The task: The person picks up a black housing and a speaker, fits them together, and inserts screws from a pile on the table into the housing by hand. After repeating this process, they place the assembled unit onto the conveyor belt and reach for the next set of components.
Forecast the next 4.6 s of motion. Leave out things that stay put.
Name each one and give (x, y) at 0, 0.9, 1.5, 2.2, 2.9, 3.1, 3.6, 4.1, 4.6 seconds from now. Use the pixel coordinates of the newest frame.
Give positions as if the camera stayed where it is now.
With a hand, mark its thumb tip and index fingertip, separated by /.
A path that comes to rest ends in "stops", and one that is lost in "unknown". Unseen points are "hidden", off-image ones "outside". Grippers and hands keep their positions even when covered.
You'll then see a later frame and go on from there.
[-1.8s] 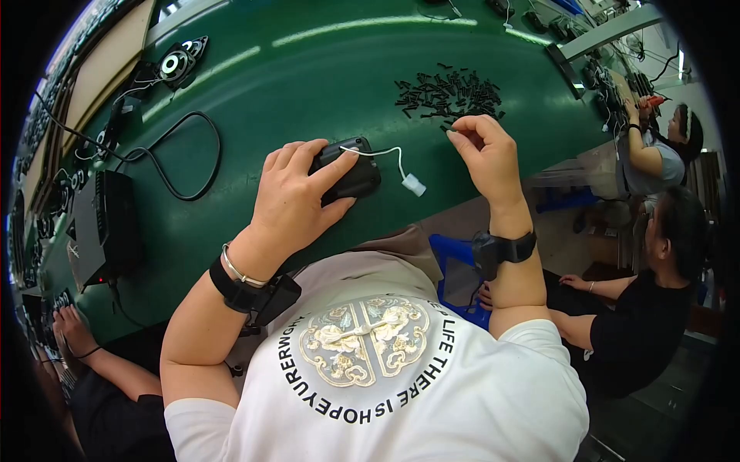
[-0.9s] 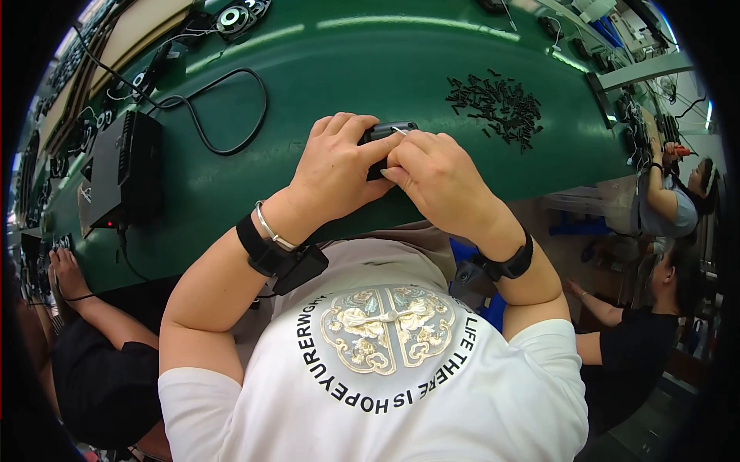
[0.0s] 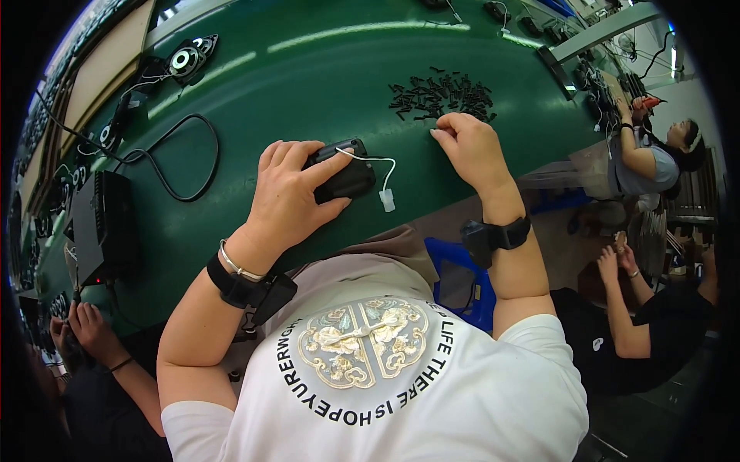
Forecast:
black speaker unit with white wire: (341, 171) (338, 178) (328, 182) (333, 33) (331, 13) (335, 12) (346, 12) (352, 9) (369, 11)
left hand: (338, 198)/(349, 157) (334, 207)/(341, 169) (315, 205)/(324, 161) (318, 53)/(327, 16) (325, 24)/(330, 1) (329, 23)/(334, 1) (343, 13)/(341, 7) (346, 8)/(342, 8) (358, 2)/(360, 2)
right hand: (439, 129)/(442, 123) (320, 154)/(318, 150) (329, 135)/(333, 122) (478, 160)/(483, 165) (465, 158)/(473, 163) (465, 159)/(474, 164) (467, 154)/(472, 158) (464, 156)/(470, 160) (470, 158)/(475, 163)

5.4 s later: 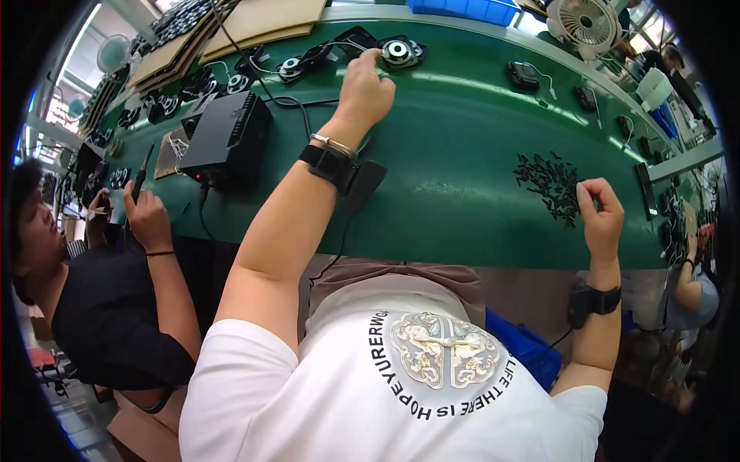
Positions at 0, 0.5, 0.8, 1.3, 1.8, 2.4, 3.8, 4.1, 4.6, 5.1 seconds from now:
black plastic speaker housing: (354, 42) (354, 42) (354, 42) (395, 151) (401, 156) (455, 172) (456, 198) (462, 202) (466, 208) (458, 207)
round speaker on black plate: (400, 52) (400, 52) (403, 57) (461, 188) (466, 203) hidden hidden hidden (447, 193) hidden
left hand: (387, 80)/(385, 55) (327, 75)/(323, 63) (340, 64)/(337, 55) (377, 123)/(404, 109) (362, 138)/(380, 119) (411, 175)/(414, 148) (450, 179)/(447, 168) (449, 197)/(453, 178) (441, 225)/(476, 150) (434, 224)/(475, 155)
right hand: (582, 187)/(583, 191) (424, 73)/(409, 38) (420, 74)/(397, 43) (467, 215)/(454, 158) (429, 221)/(455, 172) (410, 192)/(482, 146) (442, 220)/(463, 167) (449, 225)/(467, 171) (458, 239)/(477, 180) (457, 241)/(463, 179)

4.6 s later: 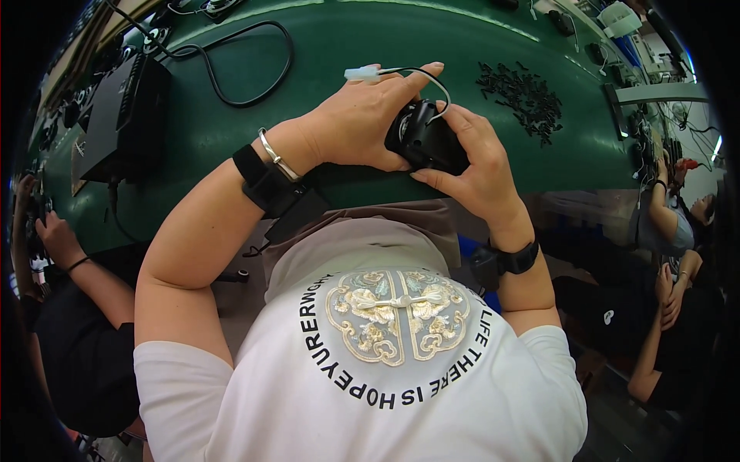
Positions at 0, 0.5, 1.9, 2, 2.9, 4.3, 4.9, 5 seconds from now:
black plastic speaker housing: (430, 139) (422, 141) (402, 129) (402, 141) (393, 141) (406, 146) stops
left hand: (399, 158)/(438, 67) (390, 158)/(438, 73) (403, 157)/(413, 124) (403, 168)/(413, 135) (380, 169)/(406, 134) (395, 180)/(430, 147) (383, 182)/(419, 145) (382, 182)/(420, 145)
right hand: (422, 173)/(441, 103) (421, 176)/(423, 103) (396, 150)/(418, 98) (400, 164)/(412, 111) (465, 85)/(469, 77) (430, 118)/(429, 114) (487, 114)/(489, 105) (503, 115)/(506, 106)

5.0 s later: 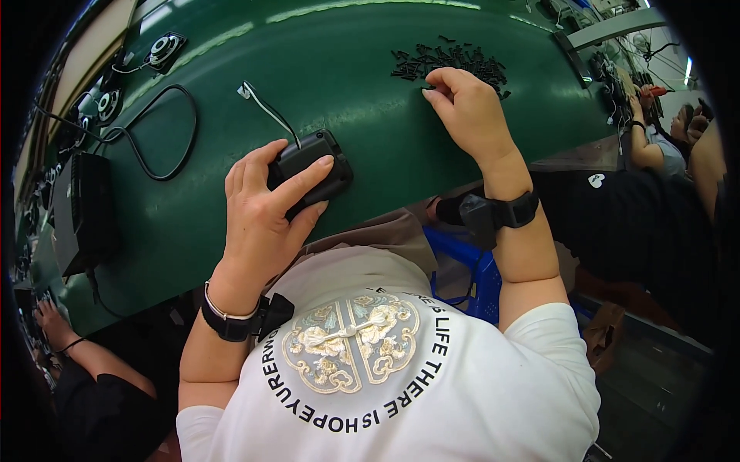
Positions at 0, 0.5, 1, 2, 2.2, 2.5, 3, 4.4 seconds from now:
small black screw: (427, 88) (358, 174) (336, 166) hidden hidden hidden hidden hidden
right hand: (424, 90)/(425, 79) (367, 168)/(362, 164) (344, 167)/(344, 159) (337, 193)/(332, 185) (318, 197)/(311, 192) (320, 190)/(317, 180) (453, 94)/(456, 90) (390, 97)/(398, 93)

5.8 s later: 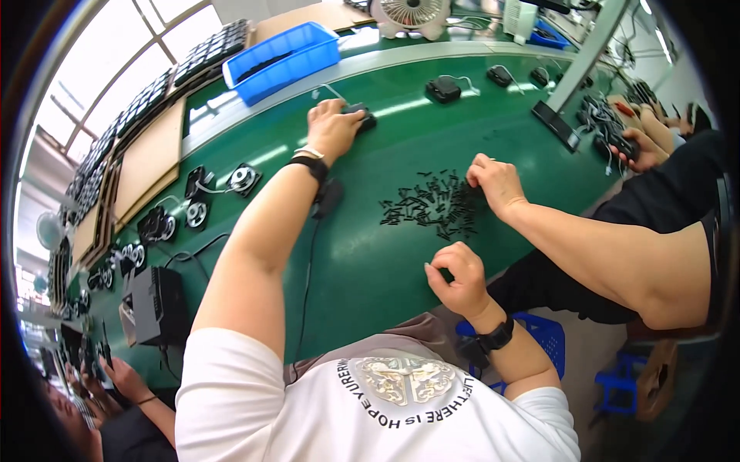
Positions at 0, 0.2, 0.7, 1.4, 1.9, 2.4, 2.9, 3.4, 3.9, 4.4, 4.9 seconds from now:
black plastic speaker housing: (151, 223) (151, 223) (151, 223) (145, 235) (150, 199) (195, 309) (239, 352) (265, 356) (271, 336) (269, 334) (295, 336)
round speaker on black plate: (197, 214) (197, 214) (197, 214) (197, 214) (191, 216) (267, 282) (310, 317) (291, 343) stops
left hand: (359, 121)/(361, 113) (355, 123)/(354, 123) (352, 125)/(359, 114) (171, 212)/(154, 214) (151, 203)/(147, 198) (192, 281)/(192, 261) (214, 292)/(230, 276) (272, 238)/(302, 239) (240, 242)/(289, 242) (287, 277)/(280, 249) (306, 304)/(306, 287)
right hand: (429, 267)/(437, 269) (428, 262)/(435, 265) (434, 255)/(440, 258) (219, 225)/(217, 203) (201, 226)/(203, 194) (290, 294)/(270, 245) (331, 321)/(304, 283) (311, 335)/(267, 315) (307, 325)/(274, 287) (306, 317)/(286, 270) (324, 325)/(311, 281)

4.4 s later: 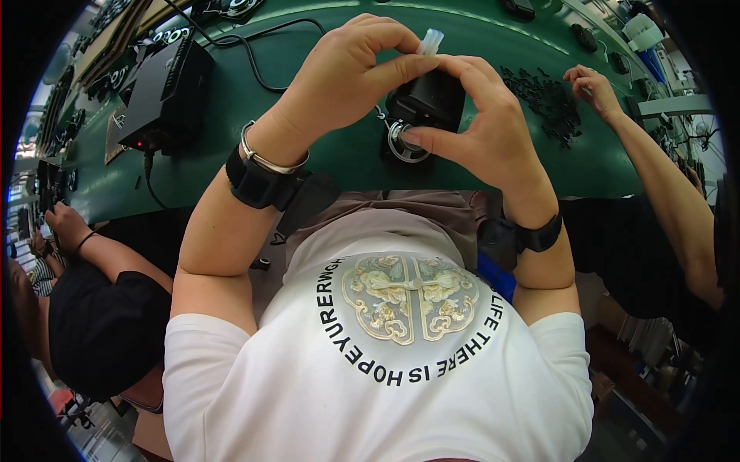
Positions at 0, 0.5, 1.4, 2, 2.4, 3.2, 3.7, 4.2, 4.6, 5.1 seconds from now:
black plastic speaker housing: (427, 98) (425, 137) (428, 147) (421, 146) (421, 150) (424, 141) (416, 125) stops
left hand: (421, 74)/(426, 43) (423, 118)/(429, 101) (405, 168)/(448, 85) (402, 174)/(445, 86) (399, 181)/(435, 92) (385, 162)/(401, 107) (402, 146)/(422, 102) (385, 154)/(415, 113) (387, 161)/(417, 121) (388, 162)/(415, 119)
right hand: (415, 134)/(431, 63) (410, 164)/(430, 101) (425, 182)/(435, 117) (427, 186)/(427, 120) (424, 191)/(425, 127) (404, 172)/(425, 114) (415, 156)/(428, 102) (430, 149)/(420, 87) (428, 155)/(416, 96) (514, 112)/(517, 100)

